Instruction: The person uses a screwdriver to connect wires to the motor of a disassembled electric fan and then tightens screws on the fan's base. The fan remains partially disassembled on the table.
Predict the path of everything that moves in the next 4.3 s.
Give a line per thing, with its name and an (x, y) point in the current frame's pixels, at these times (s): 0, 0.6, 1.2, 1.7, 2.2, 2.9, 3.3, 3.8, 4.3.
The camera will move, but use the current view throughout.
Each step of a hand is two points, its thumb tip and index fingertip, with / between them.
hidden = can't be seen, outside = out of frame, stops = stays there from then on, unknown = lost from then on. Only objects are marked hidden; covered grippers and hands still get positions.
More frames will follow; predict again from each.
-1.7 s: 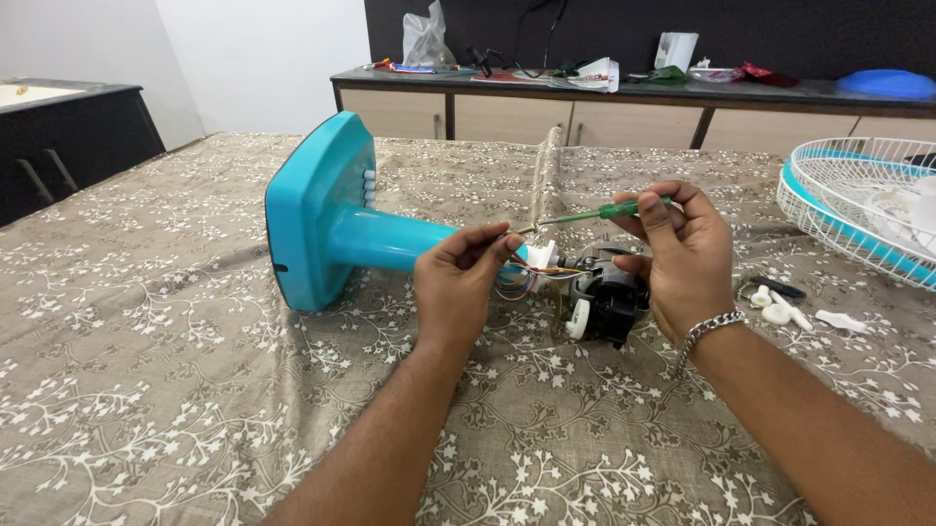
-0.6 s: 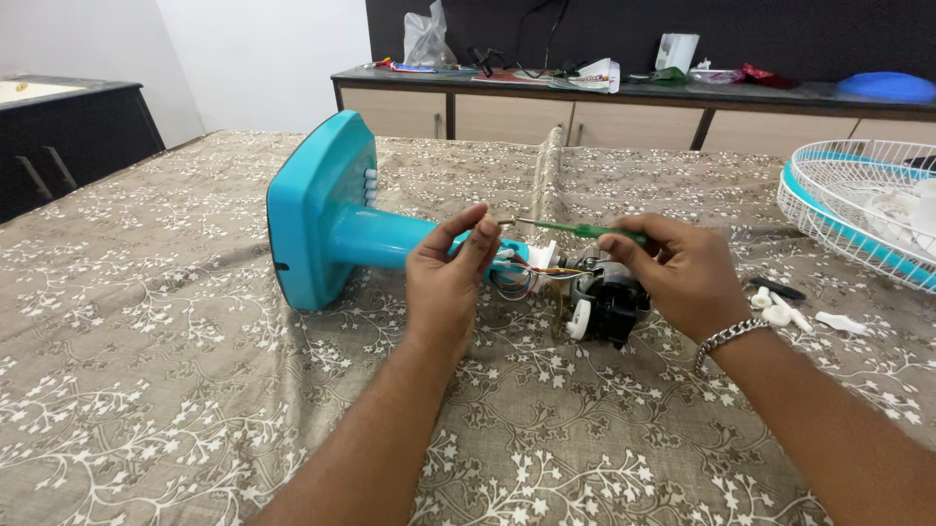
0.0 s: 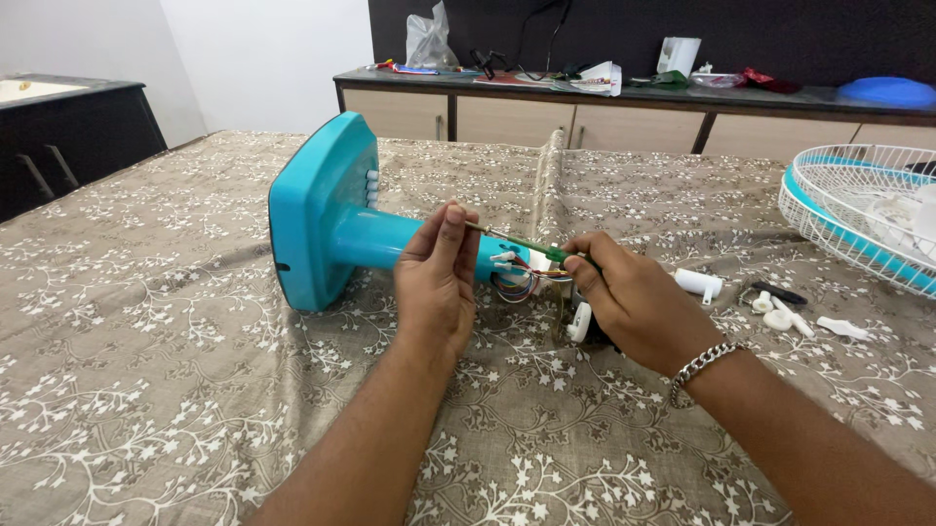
green-handled screwdriver: (550, 253) (536, 273) (503, 284) (500, 293) (501, 286) (513, 281) (517, 275) (516, 279) (516, 285)
small thin metal rod: (471, 225) (465, 234) (452, 239) (455, 243) (460, 222) (477, 216) (477, 205) (475, 219) (472, 221)
left hand: (455, 216)/(454, 204) (453, 216)/(455, 198) (433, 217)/(443, 211) (436, 219)/(447, 217) (439, 215)/(459, 212) (455, 206)/(471, 190) (461, 198)/(479, 184) (452, 202)/(470, 192) (449, 214)/(466, 201)
right hand: (568, 263)/(571, 258) (533, 283)/(549, 275) (515, 294)/(519, 295) (508, 312)/(515, 310) (518, 299)/(522, 314) (517, 299)/(517, 317) (528, 293)/(523, 312) (522, 289)/(518, 310) (532, 279)/(515, 312)

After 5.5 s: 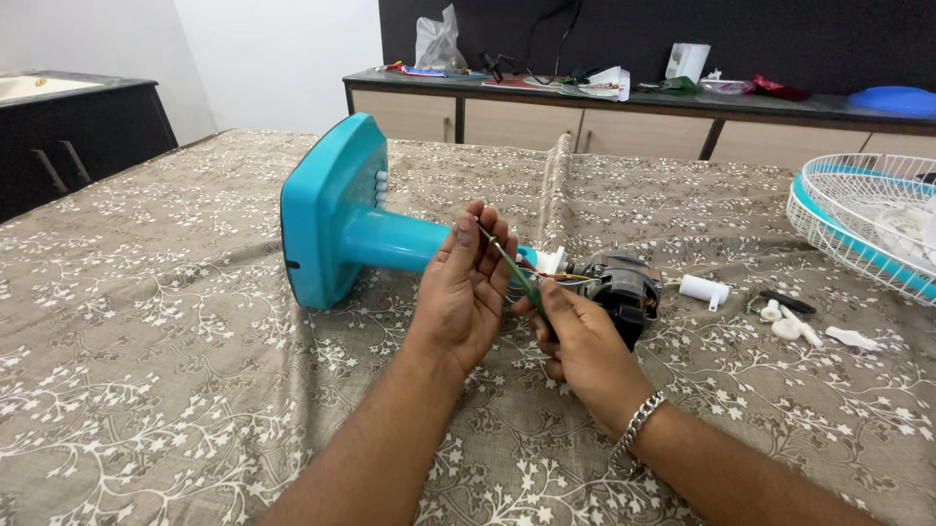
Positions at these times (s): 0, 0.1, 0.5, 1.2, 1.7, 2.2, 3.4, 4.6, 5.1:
green-handled screwdriver: (531, 291) (527, 285) (531, 288) (528, 289) (535, 291) (536, 290) (539, 274) (560, 262) (533, 272)
left hand: (460, 223)/(478, 211) (462, 223)/(479, 210) (466, 224)/(482, 213) (466, 226)/(482, 215) (470, 227)/(488, 217) (475, 231)/(491, 219) (465, 221)/(477, 209) (481, 220)/(492, 209) (455, 223)/(471, 207)
right hand: (548, 281)/(519, 313) (539, 291)/(530, 308) (535, 296)/(531, 303) (539, 291)/(517, 309) (549, 280)/(523, 308) (553, 285)/(537, 302) (539, 281)/(535, 291) (569, 268)/(573, 273) (545, 286)/(544, 308)

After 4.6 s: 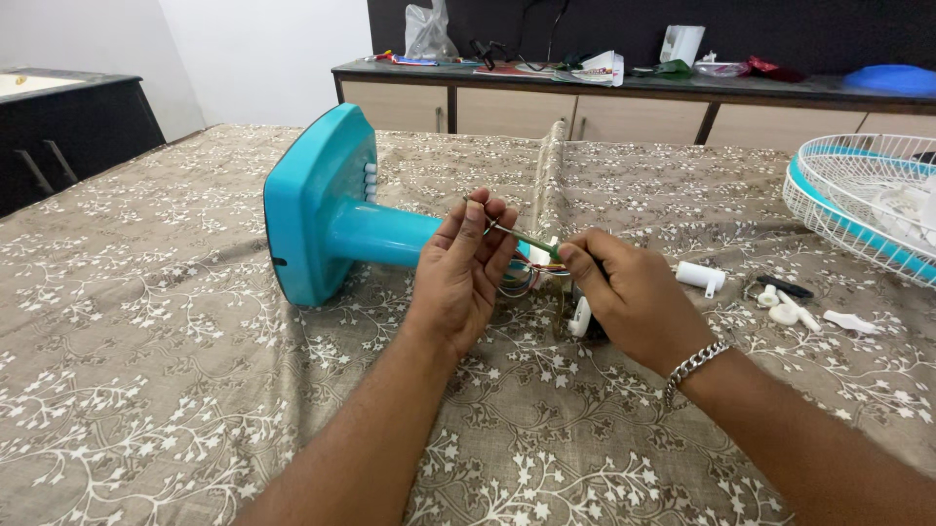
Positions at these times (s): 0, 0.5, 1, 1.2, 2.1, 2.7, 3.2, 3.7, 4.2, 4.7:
green-handled screwdriver: (553, 251) (526, 262) (524, 268) (527, 277) stops
left hand: (471, 210)/(483, 198) (445, 213)/(462, 197) (452, 211)/(470, 200) (456, 212)/(472, 203) (466, 219)/(484, 211) stops
right hand: (562, 257)/(567, 262) (538, 276)/(538, 299) (535, 277)/(526, 288) (543, 271)/(523, 303) (540, 271)/(516, 301) (535, 279)/(534, 297) (542, 269)/(521, 304) (545, 271)/(523, 301) (543, 273)/(523, 306) (547, 271)/(521, 298)

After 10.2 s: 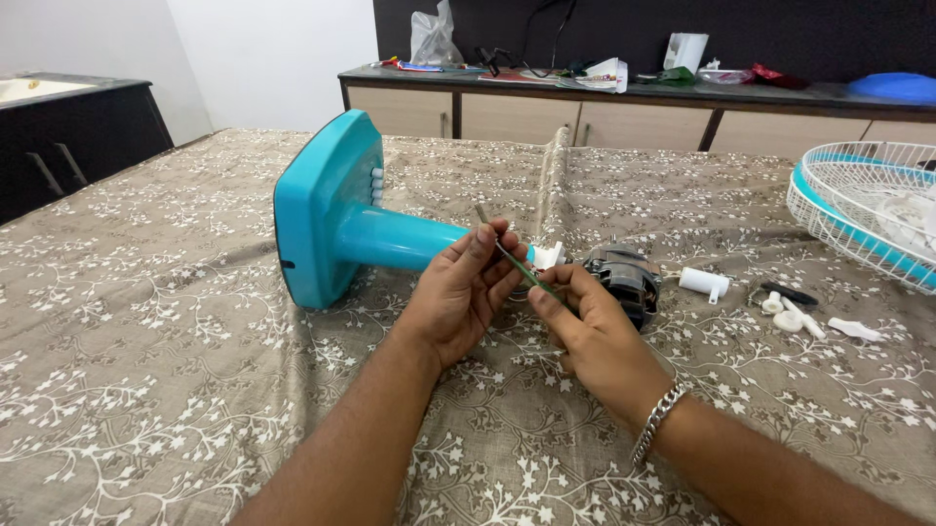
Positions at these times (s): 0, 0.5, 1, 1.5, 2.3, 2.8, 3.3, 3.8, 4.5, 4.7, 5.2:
green-handled screwdriver: (538, 283) (537, 284) (556, 279) (671, 258) (792, 299) (770, 262) (728, 269) (718, 190) (640, 219) (616, 229) (577, 233)
small thin metal rod: (484, 221) (483, 222) (498, 194) (590, 264) hidden hidden hidden hidden (588, 235) (570, 239) (501, 213)
left hand: (481, 231)/(503, 228) (478, 233)/(500, 229) (497, 201)/(506, 204) (590, 275)/(587, 246) (688, 262)/(697, 232) (659, 255)/(665, 227) (633, 257)/(638, 231) (627, 251)/(626, 231) (595, 252)/(597, 223) (564, 248)/(572, 234) (482, 210)/(491, 203)
right hand: (535, 289)/(530, 297) (537, 284)/(528, 302) (554, 292)/(545, 304) (630, 252)/(642, 274) (751, 329)/(787, 327) (754, 282)/(754, 281) (729, 289)/(736, 288) (703, 198)/(689, 197) (611, 228)/(604, 240) (590, 245)/(576, 245) (582, 235)/(564, 210)

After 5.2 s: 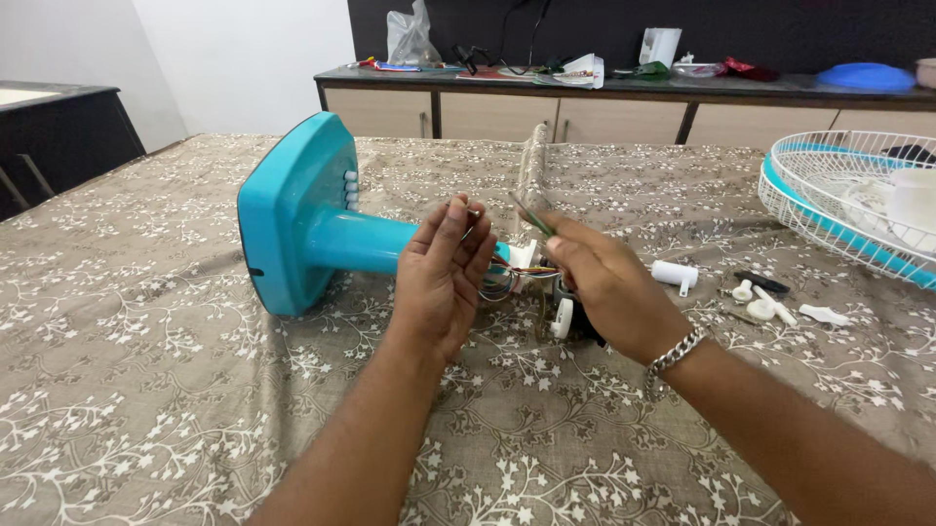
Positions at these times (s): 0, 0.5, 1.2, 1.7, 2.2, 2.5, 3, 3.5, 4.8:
green-handled screwdriver: (547, 231) (548, 256) (548, 258) (547, 257) (547, 259) (546, 259) (544, 262) (534, 272) (529, 276)
small thin metal rod: (472, 213) (471, 217) (476, 220) (476, 221) (477, 221) (476, 223) (476, 226) (470, 228) (476, 234)
right hand: (550, 232)/(534, 209) (542, 276)/(537, 242) (543, 279)/(538, 243) (548, 283)/(543, 250) (545, 280)/(539, 247) (545, 282)/(539, 248) (540, 283)/(542, 252) (528, 282)/(533, 277) (533, 282)/(529, 295)

